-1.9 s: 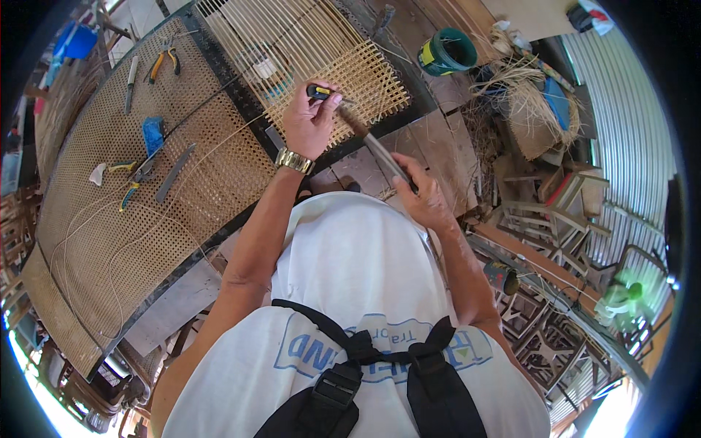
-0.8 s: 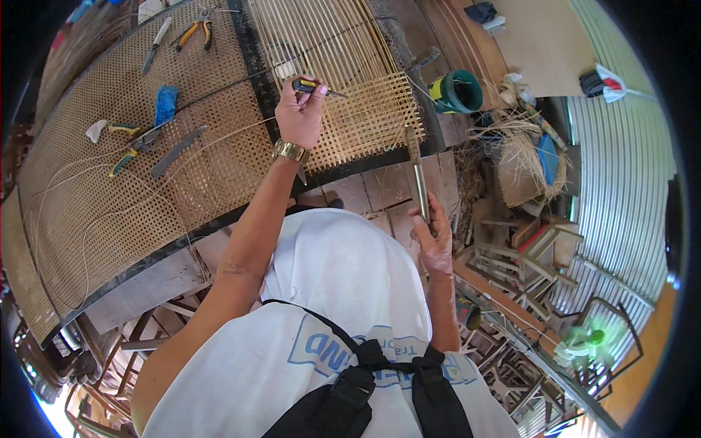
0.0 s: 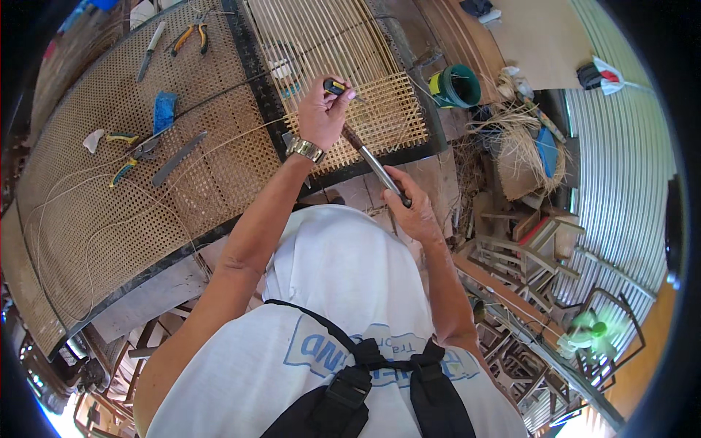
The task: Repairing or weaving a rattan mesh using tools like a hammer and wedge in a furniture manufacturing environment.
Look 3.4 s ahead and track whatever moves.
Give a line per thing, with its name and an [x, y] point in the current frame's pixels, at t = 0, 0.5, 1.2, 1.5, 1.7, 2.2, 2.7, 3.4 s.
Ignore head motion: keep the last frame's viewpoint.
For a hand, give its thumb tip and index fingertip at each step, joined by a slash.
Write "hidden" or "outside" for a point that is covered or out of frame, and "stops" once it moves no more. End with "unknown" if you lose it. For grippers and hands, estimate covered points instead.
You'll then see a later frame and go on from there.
black and yellow screwdriver: [338, 88] [299, 76] [310, 73] [317, 83] [281, 131] [208, 217] [188, 276] [185, 207]
metal-handled hammer: [375, 164] [422, 140] [442, 148] [431, 142] [414, 132] [209, 209] [199, 270] [200, 204]
small blue plastic container: [164, 112] [164, 112] [164, 112] [164, 112] [164, 112] [164, 112] [157, 105] [381, 78]
left hand: [353, 92]/[342, 84] [312, 71]/[303, 70] [323, 70]/[314, 69] [328, 83]/[320, 81] [295, 121]/[291, 119] [213, 195]/[227, 196] [188, 261]/[197, 260] [194, 186]/[202, 193]
right hand: [387, 192]/[387, 169] [431, 172]/[433, 155] [446, 181]/[450, 164] [441, 176]/[442, 158] [433, 167]/[430, 149] [263, 201]/[241, 180] [178, 107]/[168, 88] [398, 89]/[392, 80]

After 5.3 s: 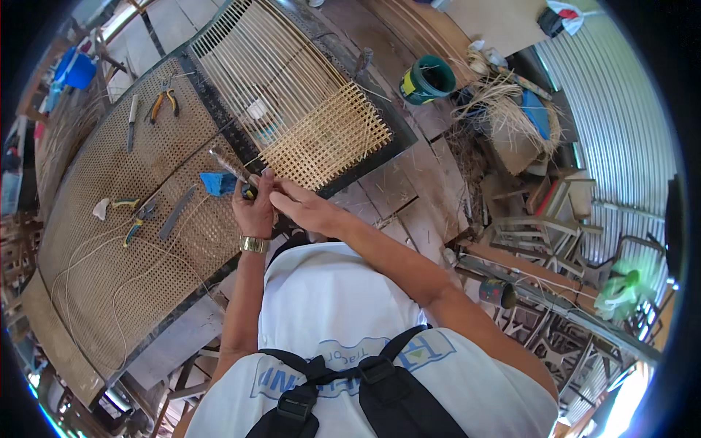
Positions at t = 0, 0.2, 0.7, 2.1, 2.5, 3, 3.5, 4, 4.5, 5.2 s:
black and yellow screwdriver: [249, 191] [259, 193] [300, 191] [311, 91] [301, 90] [294, 115] [347, 122] [326, 98] [324, 103] [321, 104]
metal-handled hammer: [243, 177] [277, 194] [361, 186] [383, 170] [369, 166] [424, 164] [399, 193] [394, 176] [386, 180] [375, 177]
left hand: [264, 172]/[260, 180] [272, 172]/[278, 187] [316, 183]/[314, 191] [322, 88]/[312, 84] [312, 89]/[301, 83] [299, 113]/[290, 109] [357, 124]/[350, 114] [341, 101]/[332, 94] [336, 104]/[329, 98] [333, 103]/[322, 99]
right hand: [266, 197]/[261, 187] [314, 238]/[312, 226] [382, 214]/[376, 196] [402, 203]/[399, 190] [388, 195]/[384, 182] [431, 195]/[423, 185] [418, 224]/[415, 210] [417, 203]/[412, 189] [409, 207]/[402, 192] [400, 201]/[394, 187]

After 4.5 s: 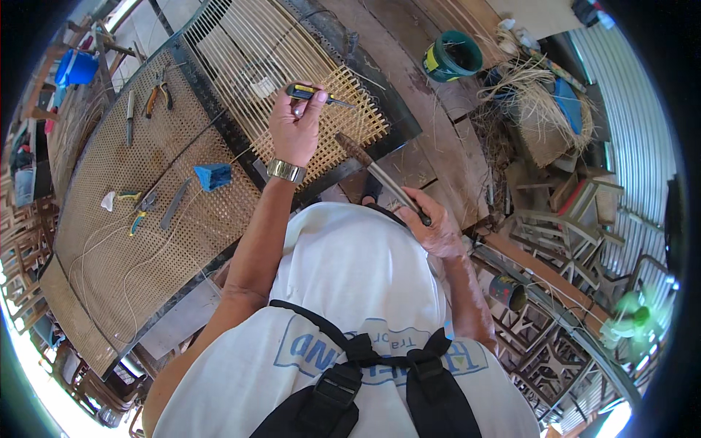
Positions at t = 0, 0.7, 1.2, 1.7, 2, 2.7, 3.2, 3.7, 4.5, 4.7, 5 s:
black and yellow screwdriver: [309, 93] [306, 94] [306, 86] [305, 79] [298, 77] [303, 69] [299, 70] [301, 71] [295, 67] [300, 66] [303, 64]
metal-handled hammer: [381, 177] [368, 174] [380, 146] [362, 155] [363, 137] [348, 141] [362, 139] [356, 139] [359, 139] [360, 139] [364, 130]
left hand: [323, 93]/[314, 87] [319, 93]/[307, 88] [322, 89]/[310, 83] [320, 81]/[306, 74] [315, 76]/[302, 71] [318, 70]/[304, 66] [315, 72]/[301, 65] [319, 70]/[308, 63] [309, 64]/[298, 59] [312, 66]/[301, 61] [315, 63]/[304, 58]
right hand: [403, 210]/[399, 191] [393, 203]/[389, 186] [400, 181]/[401, 164] [379, 179]/[380, 160] [382, 166]/[383, 148] [364, 164]/[364, 145] [382, 167]/[381, 147] [377, 167]/[376, 147] [380, 171]/[379, 152] [380, 171]/[378, 152] [383, 158]/[382, 141]

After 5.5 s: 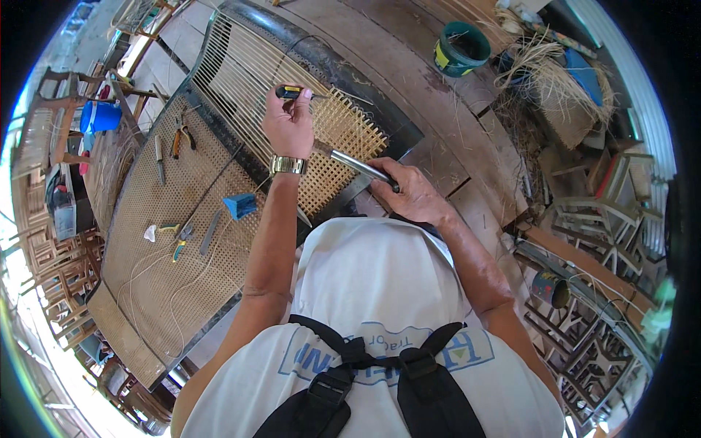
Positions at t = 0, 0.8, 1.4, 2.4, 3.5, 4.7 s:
black and yellow screwdriver: [295, 92] [297, 96] [304, 99] [296, 91] [302, 101] [304, 114]
metal-handled hammer: [352, 162] [351, 159] [360, 155] [376, 137] [358, 161] [366, 171]
left hand: [306, 91]/[294, 87] [311, 95]/[297, 90] [317, 98]/[305, 93] [310, 89]/[297, 86] [314, 100]/[303, 96] [318, 112]/[305, 105]
right hand: [375, 185]/[371, 165] [377, 182]/[372, 165] [382, 176]/[381, 158] [394, 170]/[394, 147] [380, 184]/[377, 165] [389, 197]/[388, 175]

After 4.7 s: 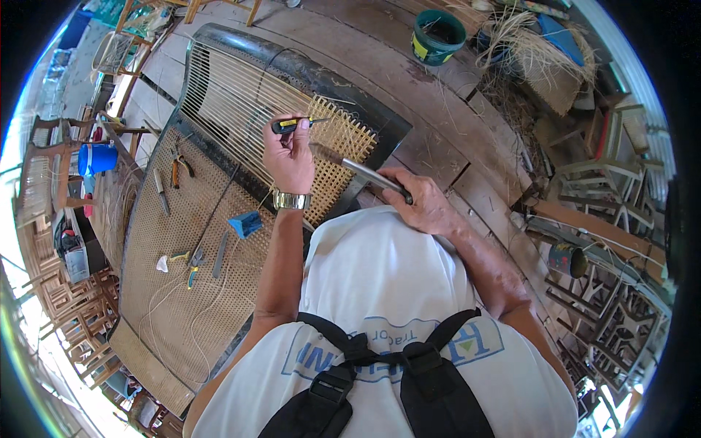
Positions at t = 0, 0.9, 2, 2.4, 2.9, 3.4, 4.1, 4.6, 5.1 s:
black and yellow screwdriver: [291, 125] [304, 122] [311, 121] [314, 126] [315, 130] [325, 135] [293, 141] [294, 118] [306, 141]
metal-handled hammer: [361, 171] [365, 178] [379, 170] [390, 169] [428, 156] [430, 139] [402, 176] [380, 168] [388, 180]
left hand: [305, 121]/[292, 116] [317, 121]/[304, 116] [324, 121]/[313, 117] [328, 126]/[316, 120] [330, 127]/[318, 123] [340, 137]/[326, 130] [302, 136]/[293, 135] [308, 114]/[293, 115] [319, 138]/[304, 136]
right hand: [388, 192]/[383, 171] [392, 198]/[386, 177] [406, 198]/[401, 179] [417, 200]/[413, 181] [448, 193]/[447, 175] [451, 181]/[452, 161] [431, 203]/[426, 184] [410, 189]/[402, 171] [420, 202]/[414, 184]

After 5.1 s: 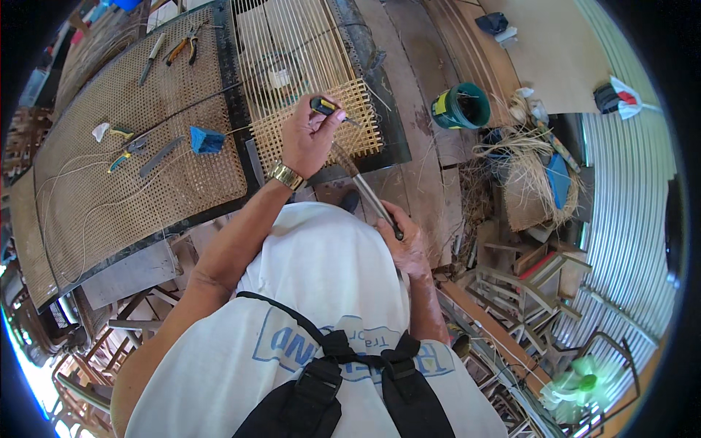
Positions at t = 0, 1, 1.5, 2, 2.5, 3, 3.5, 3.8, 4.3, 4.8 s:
black and yellow screwdriver: [329, 107] [337, 96] [326, 92] [335, 85] [319, 86] [329, 78] [312, 73] [327, 71] [313, 75] [321, 72]
metal-handled hammer: [365, 187] [353, 192] [359, 179] [382, 166] [366, 166] [385, 140] [375, 142] [343, 147] [342, 155] [327, 159]
left hand: [341, 113]/[330, 102] [350, 104]/[338, 94] [342, 100]/[330, 90] [349, 93]/[337, 83] [331, 90]/[322, 81] [340, 85]/[331, 76] [323, 76]/[312, 68] [336, 76]/[326, 67] [325, 80]/[316, 70] [332, 79]/[323, 71]
right hand: [380, 222]/[382, 204] [365, 219]/[368, 199] [372, 208]/[375, 189] [384, 202]/[389, 187] [378, 200]/[383, 185] [384, 175]/[393, 160] [381, 175]/[387, 160] [357, 174]/[362, 156] [352, 183]/[358, 166] [341, 179]/[347, 160]

